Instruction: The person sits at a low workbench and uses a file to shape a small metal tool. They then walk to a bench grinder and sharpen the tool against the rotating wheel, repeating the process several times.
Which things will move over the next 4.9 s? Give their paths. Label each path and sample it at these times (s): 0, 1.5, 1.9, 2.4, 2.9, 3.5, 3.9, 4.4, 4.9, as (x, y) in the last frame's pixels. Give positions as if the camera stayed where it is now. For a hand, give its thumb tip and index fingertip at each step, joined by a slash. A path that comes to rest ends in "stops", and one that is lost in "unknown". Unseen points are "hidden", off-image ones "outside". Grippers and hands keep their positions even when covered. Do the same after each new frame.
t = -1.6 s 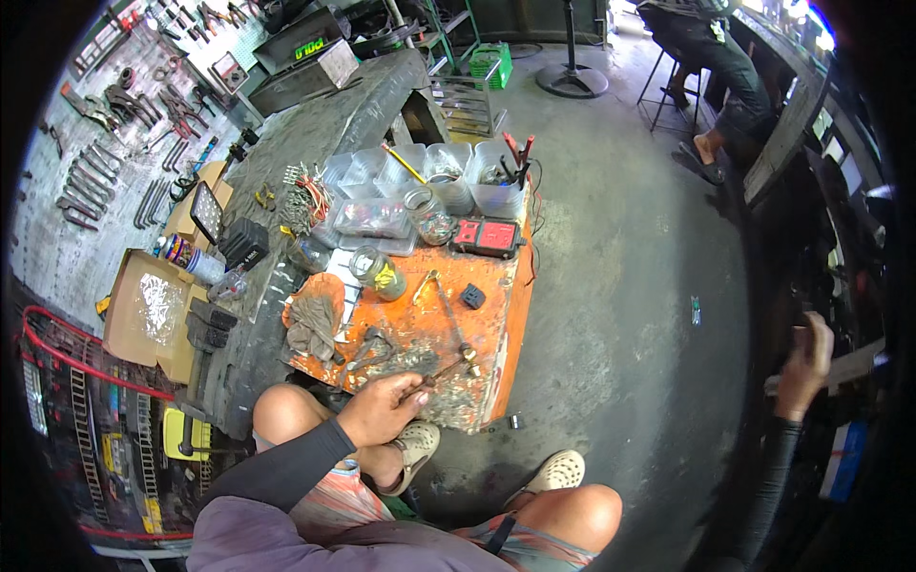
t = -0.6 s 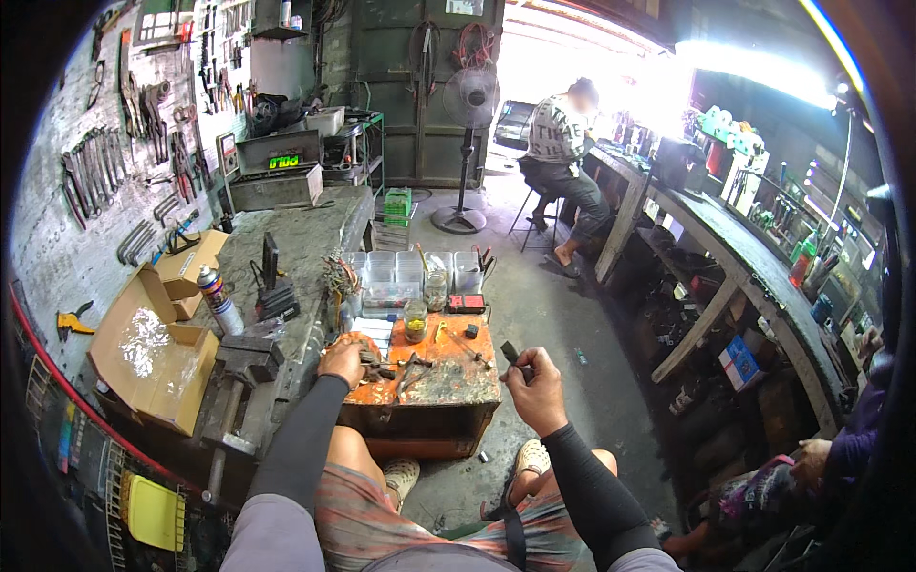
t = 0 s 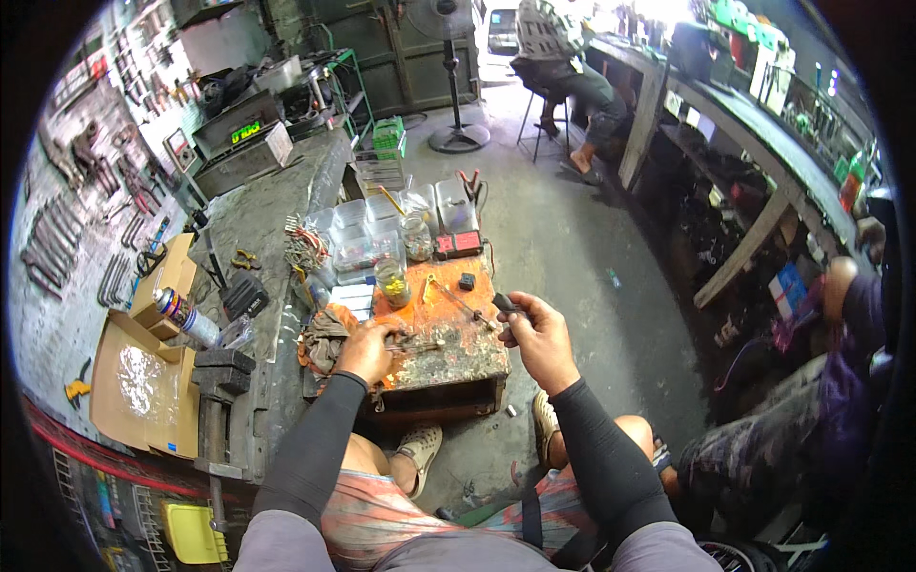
metal skewer rod with dark end nut: (401, 340) (461, 278) (393, 270) (376, 269) (414, 300) (462, 338) (438, 345) (432, 327) (445, 363)
small dark piece of sandpaper: (505, 303) (485, 278) (501, 266) (499, 281) (426, 318) (510, 346) (488, 356) (469, 347) (464, 359)
left hand: (395, 349)/(392, 328) (459, 287)/(437, 255) (404, 274)/(381, 262) (379, 272)/(360, 265) (367, 291)/(363, 295) (439, 349)/(441, 340) (421, 355)/(422, 346) (409, 335)/(410, 329) (430, 377)/(431, 369)
right hand: (511, 315)/(508, 297) (485, 284)/(492, 285) (506, 271)/(510, 268) (500, 286)/(506, 277) (421, 328)/(431, 316) (510, 355)/(506, 345) (491, 364)/(488, 346) (475, 364)/(472, 337) (470, 365)/(464, 356)

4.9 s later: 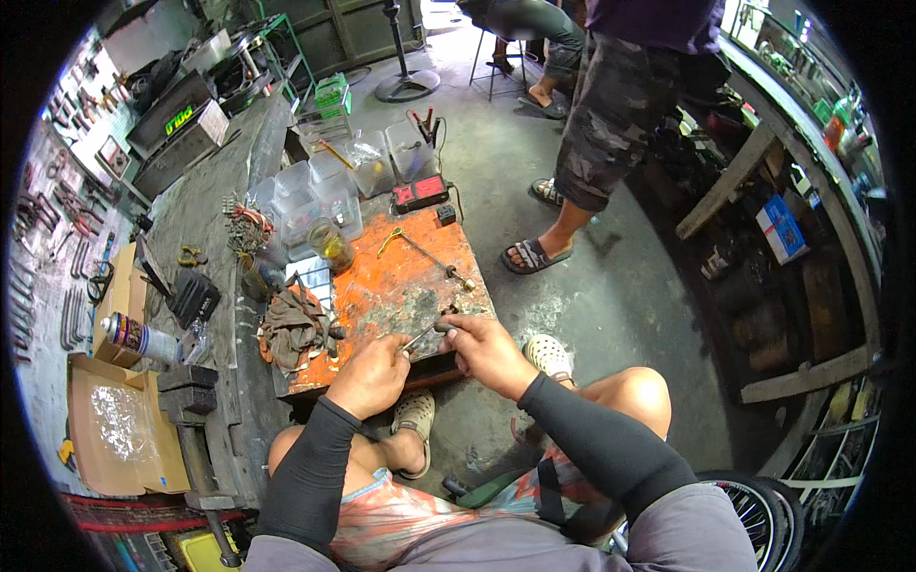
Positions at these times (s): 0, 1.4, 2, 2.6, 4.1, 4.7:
small dark piece of sandpaper: (442, 327) (420, 355) (441, 328) hidden hidden hidden
left hand: (406, 354)/(407, 343) (413, 355)/(408, 367) (413, 358)/(406, 371) stops
right hand: (451, 333)/(442, 323) (431, 369)/(419, 345) (453, 345)/(443, 321) (444, 356)/(433, 332) (441, 350)/(431, 324) (434, 375)/(415, 351)

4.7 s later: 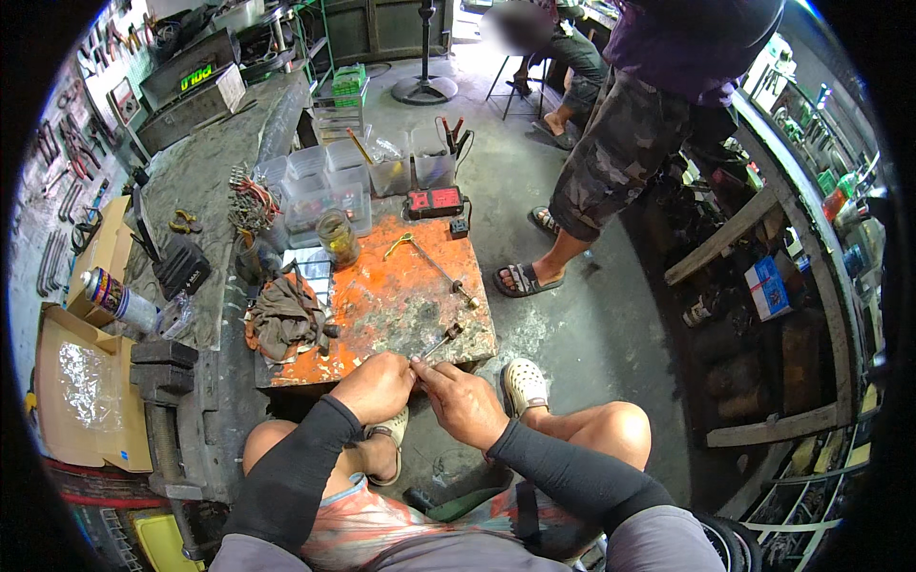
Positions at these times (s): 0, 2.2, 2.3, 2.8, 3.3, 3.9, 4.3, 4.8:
right hand: (428, 387)/(413, 360) (454, 360)/(446, 335) (442, 374)/(431, 349) (443, 375)/(432, 350) (448, 356)/(438, 332) (434, 386)/(423, 354) (441, 367)/(432, 339) (436, 370)/(428, 343)

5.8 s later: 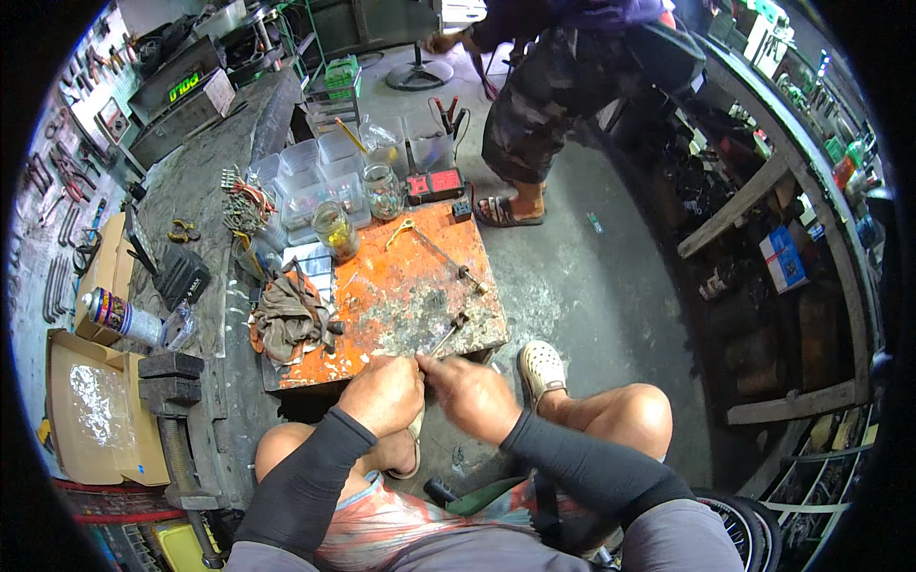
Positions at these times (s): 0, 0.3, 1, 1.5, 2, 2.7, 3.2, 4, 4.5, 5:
left hand: (419, 372)/(407, 381) (420, 371)/(410, 379) (406, 361)/(395, 366) (413, 368)/(401, 378) (413, 373)/(403, 383) (399, 369)/(386, 375) (410, 373)/(394, 383) stops
right hand: (442, 374)/(429, 343) (450, 366)/(439, 336) (450, 354)/(439, 324) (445, 368)/(434, 334) (441, 374)/(426, 343) (451, 351)/(441, 324) (431, 379)/(420, 351) (431, 382)/(421, 351) (441, 370)/(429, 342) (444, 368)/(434, 338)

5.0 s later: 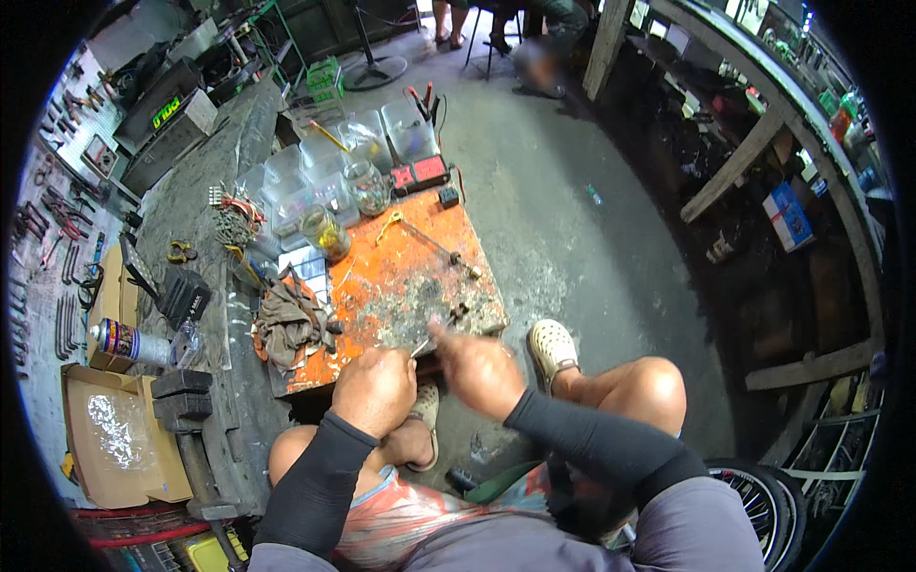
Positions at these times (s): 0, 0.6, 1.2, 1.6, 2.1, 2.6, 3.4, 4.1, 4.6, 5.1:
left hand: (408, 370)/(399, 375) (403, 353)/(394, 359) (411, 355)/(418, 367) (409, 339)/(421, 358) (423, 359)/(433, 372) (421, 359)/(427, 375) (421, 360)/(426, 377) (417, 365)/(420, 374) (417, 364)/(409, 371) (414, 363)/(405, 369)
right hand: (442, 360)/(430, 331) (451, 338)/(441, 312) (454, 328)/(444, 306) (454, 326)/(445, 304) (442, 360)/(429, 336) (447, 355)/(433, 330) (450, 359)/(434, 331) (451, 357)/(435, 330) (442, 368)/(430, 332) (439, 368)/(422, 338)

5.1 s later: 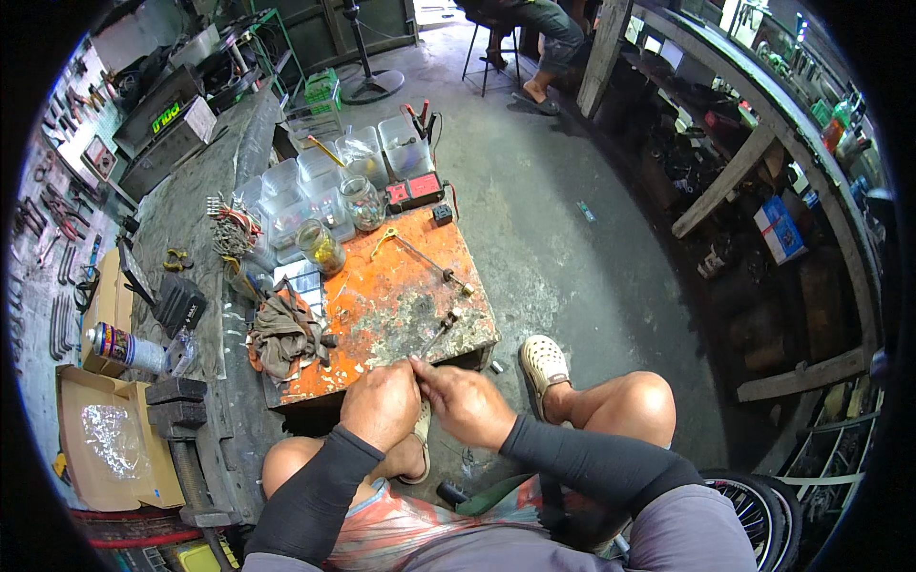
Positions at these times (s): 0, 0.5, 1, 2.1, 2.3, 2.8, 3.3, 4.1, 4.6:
metal skewer rod with dark end nut: (429, 347) (430, 347) (426, 349) (422, 346) (408, 306) (402, 297) (426, 354) (432, 348) (425, 342)
small dark piece of sandpaper: hidden hidden hidden (441, 321) (497, 274) (452, 312) (430, 345) hidden hidden
left hand: (411, 376)/(402, 381) (411, 376)/(402, 382) (411, 375)/(403, 382) (406, 365)/(398, 366) (393, 343)/(397, 343) (390, 335)/(403, 333) (408, 367)/(415, 376) stops
right hand: (435, 381)/(419, 352) (437, 362)/(425, 339) (439, 357)/(428, 333) (449, 330)/(437, 307) (493, 291)/(485, 264) (461, 328)/(445, 305) (449, 356)/(435, 333) (437, 386)/(420, 351) (438, 377)/(426, 345)

